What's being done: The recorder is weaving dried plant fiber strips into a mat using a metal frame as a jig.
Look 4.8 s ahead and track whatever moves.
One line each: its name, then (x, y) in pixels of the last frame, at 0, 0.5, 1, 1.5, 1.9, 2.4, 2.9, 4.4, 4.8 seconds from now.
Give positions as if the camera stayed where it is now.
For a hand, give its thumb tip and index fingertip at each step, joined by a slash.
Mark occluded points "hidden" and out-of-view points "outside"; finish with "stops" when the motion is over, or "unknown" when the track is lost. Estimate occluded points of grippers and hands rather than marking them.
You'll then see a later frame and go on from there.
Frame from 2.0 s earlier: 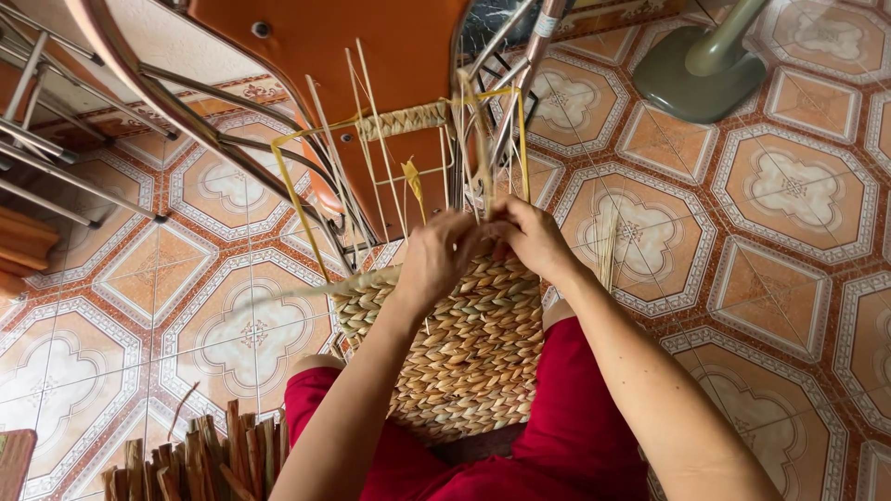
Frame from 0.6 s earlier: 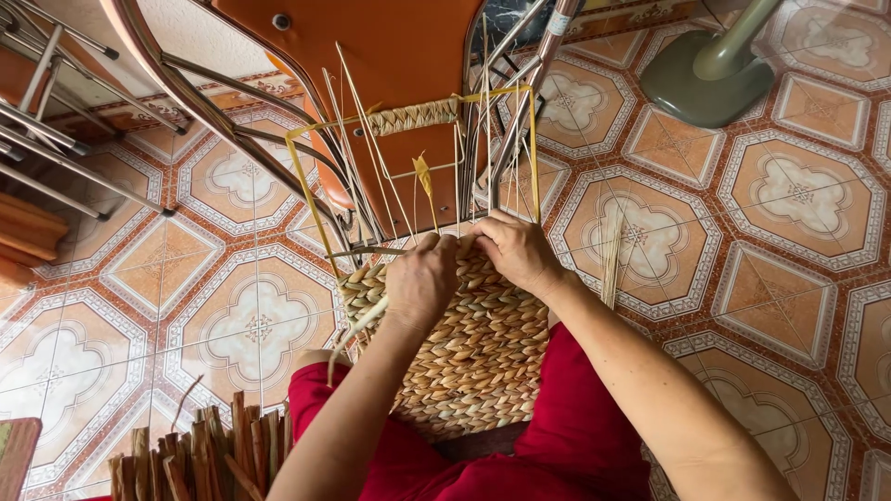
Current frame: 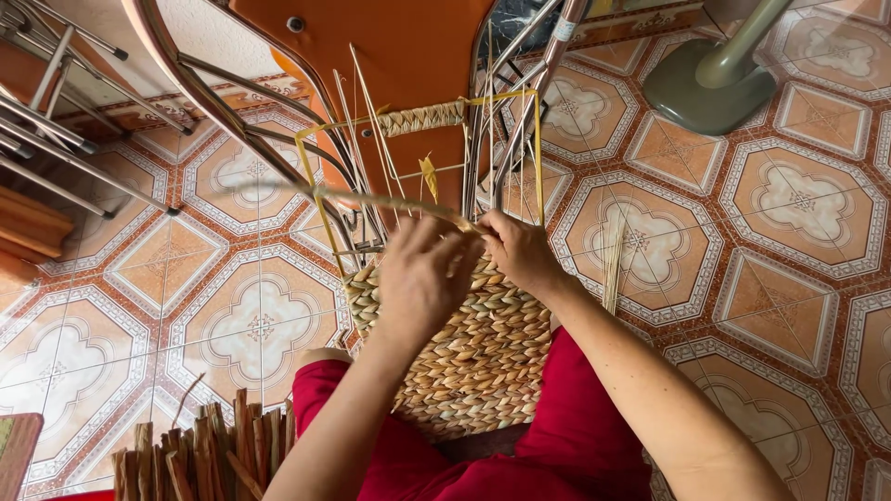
pale dried fiber strip: (355, 198) (460, 181) (439, 317) (320, 298) (312, 262) (356, 319) (432, 273) (449, 247) (314, 304)
short dried fiber strip: hidden hidden (347, 278) (460, 247) (418, 193) (453, 177) (329, 369) hidden hidden
left hand: (464, 234)/(459, 229) (474, 221)/(472, 231) (411, 256)/(407, 254) (437, 253)/(426, 257) (467, 244)/(456, 233) (453, 236)/(452, 235) (419, 252)/(405, 245) (438, 264)/(425, 254) (424, 255)/(437, 239)
right hand: (478, 234)/(485, 231) (495, 222)/(488, 225) (479, 233)/(478, 228) (481, 226)/(478, 223) (473, 230)/(471, 229) (478, 229)/(475, 224) (468, 231)/(461, 228) (460, 224)/(462, 223) (474, 217)/(470, 217)

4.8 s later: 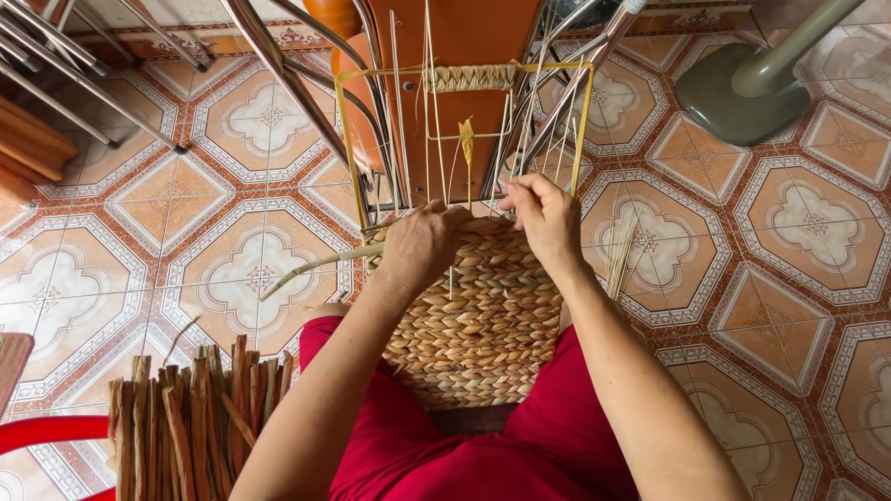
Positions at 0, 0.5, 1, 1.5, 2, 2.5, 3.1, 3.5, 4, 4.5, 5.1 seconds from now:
pale dried fiber strip: (334, 259) (439, 117) (530, 107) (535, 124) (513, 132) (479, 174) (363, 273) (328, 283) (437, 140) (454, 241) (402, 295)
short dried fiber strip: hidden hidden (467, 277) (449, 286) (449, 286) (452, 288) (460, 276) (466, 229) hidden hidden hidden
left hand: (451, 226)/(466, 213) (470, 238)/(462, 219) (468, 187)/(468, 155) (466, 205)/(460, 187) (457, 194)/(463, 191) (438, 241)/(445, 242) (396, 297)/(398, 315) (448, 231)/(446, 225) (460, 222)/(454, 216) (448, 238)/(440, 207) (261, 286)/(262, 271)
right hand: (507, 195)/(502, 195) (492, 208)/(495, 202) (487, 202)/(486, 197) (494, 217)/(487, 204) (493, 215)/(489, 205) (486, 213)/(486, 199) (489, 217)/(484, 205) (477, 227)/(471, 212) (476, 218)/(472, 209) (465, 221)/(455, 216) (459, 215)/(464, 216)

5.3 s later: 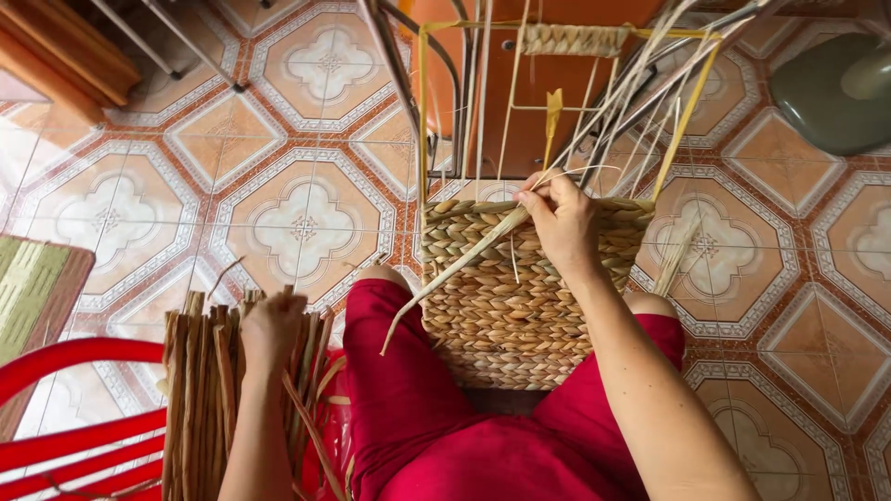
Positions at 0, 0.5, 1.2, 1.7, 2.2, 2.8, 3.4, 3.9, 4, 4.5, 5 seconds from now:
pale dried fiber strip: (448, 271) (457, 266) (457, 272) (514, 219) (440, 224) (352, 230) (370, 238) (491, 137) (516, 191) (470, 242) (369, 210)
long tan dried fiber strip: hidden (281, 356) (270, 319) (364, 261) (353, 278) (317, 294) (318, 317) (330, 325) (329, 328) (288, 391) (322, 280)
left hand: (299, 299)/(296, 299) (326, 314)/(316, 304) (180, 121)/(203, 103) (519, 208)/(507, 200) (519, 214)/(502, 202) (478, 211)/(456, 211) (480, 181)/(475, 191) (494, 184)/(495, 187) (493, 178)/(483, 188) (458, 211)/(448, 201) (464, 209)/(461, 206)
right hand: (524, 189)/(526, 188) (522, 193)/(527, 192) (527, 196)/(530, 191) (539, 223)/(544, 220) (527, 208)/(533, 205) (501, 210)/(500, 195) (504, 204)/(502, 198) (517, 190)/(515, 181) (513, 188)/(513, 180) (501, 199)/(497, 195) (515, 187)/(514, 188)

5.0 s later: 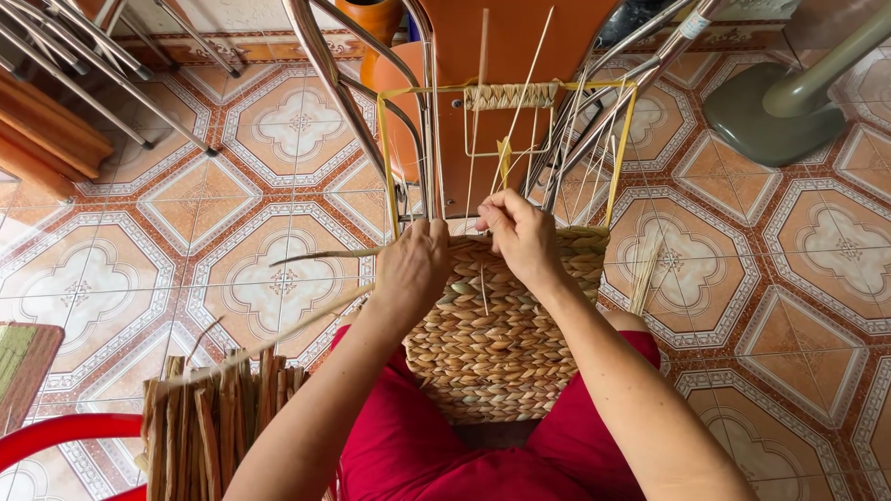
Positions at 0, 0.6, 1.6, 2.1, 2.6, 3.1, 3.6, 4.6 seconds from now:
pale dried fiber strip: (341, 253) (333, 252) (439, 257) (326, 296) (351, 205) (426, 204) (349, 260) (326, 258)
long tan dried fiber strip: (299, 327) (263, 187) (302, 341) (266, 342) (257, 376) (388, 369) (391, 370) (314, 131)
left hand: (434, 243)/(431, 241) (439, 236)/(435, 226) (430, 253)/(416, 242) (417, 250)/(417, 246) (431, 228)/(414, 224) (432, 248)/(435, 244) (398, 260)/(389, 255) (404, 232)/(401, 220)
right hand: (479, 218)/(479, 219) (458, 230)/(465, 229) (444, 232)/(446, 230) (460, 216)/(460, 220) (433, 228)/(437, 228) (446, 225)/(444, 222) (432, 225)/(435, 225) (429, 225)/(429, 225)

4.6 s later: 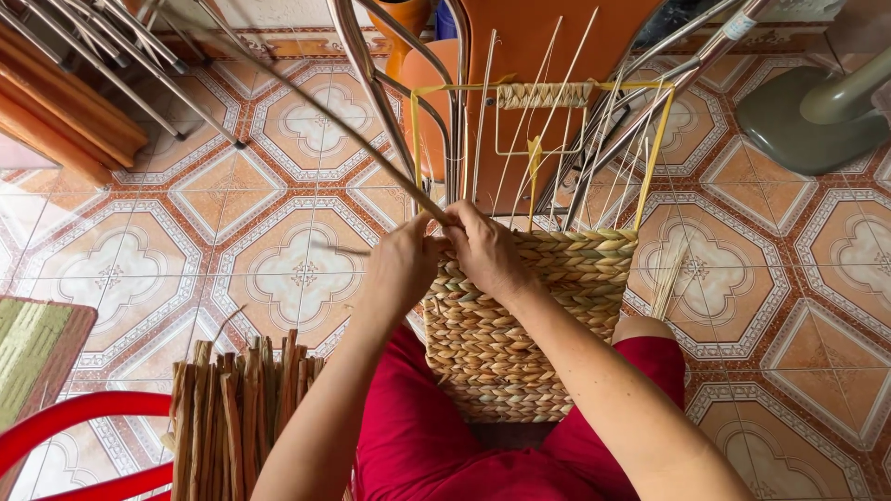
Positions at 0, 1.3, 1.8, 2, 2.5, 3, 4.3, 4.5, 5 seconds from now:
pale dried fiber strip: (348, 250) (329, 258) (404, 212) (433, 206) (396, 208) (372, 248) (381, 241) (373, 233) (369, 233)
long tan dried fiber strip: (341, 125) (434, 241) (263, 294) (328, 297) (411, 260) (311, 360) (425, 186) (396, 155) (433, 180)
left hand: (426, 228)/(423, 216) (416, 237)/(408, 237) (420, 252)/(414, 246) (401, 226)/(399, 208) (407, 210)/(424, 217) (391, 252)/(387, 241) (425, 248)/(440, 230) (429, 234)/(442, 232) (429, 235)/(440, 230)
right hand: (451, 222)/(450, 222) (451, 215)/(452, 216) (428, 232)/(428, 226) (438, 224)/(447, 206) (431, 225)/(433, 233) (402, 245)/(400, 235) (451, 223)/(458, 191) (447, 226)/(446, 194) (464, 275)/(466, 263)

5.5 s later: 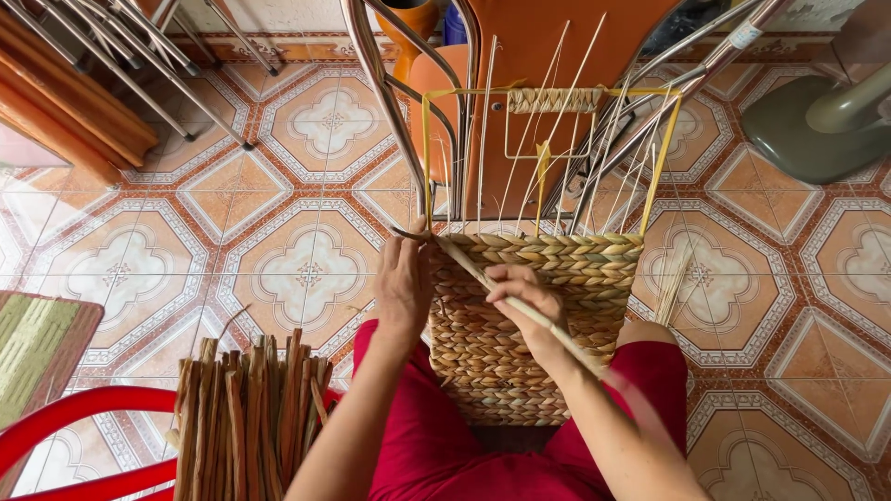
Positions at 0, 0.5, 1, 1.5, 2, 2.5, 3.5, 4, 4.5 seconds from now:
pale dried fiber strip: (409, 234) (475, 246) (441, 238) (472, 240) (474, 240) (474, 239) (472, 239) hidden hidden
long tan dried fiber strip: (536, 317) (454, 367) (455, 371) (465, 367) stops
wide yellowish dried fiber strip: hidden hidden hidden hidden hidden (265, 371) (239, 292) (468, 233) (689, 210)
left hand: (422, 243)/(417, 223) (436, 232)/(436, 229) (441, 227)/(440, 229) (453, 223)/(459, 223) (335, 260)/(339, 247) (308, 389)/(286, 382) (242, 316)/(238, 313) (454, 252)/(461, 258) (453, 235)/(448, 225)
right hand: (492, 302)/(490, 304) (485, 317)/(467, 321) (450, 245)/(453, 241) (485, 248)/(495, 237) (495, 244)/(512, 245) (496, 243)/(511, 246) (495, 244)/(511, 246) (493, 243)/(498, 223) (758, 178)/(756, 174)

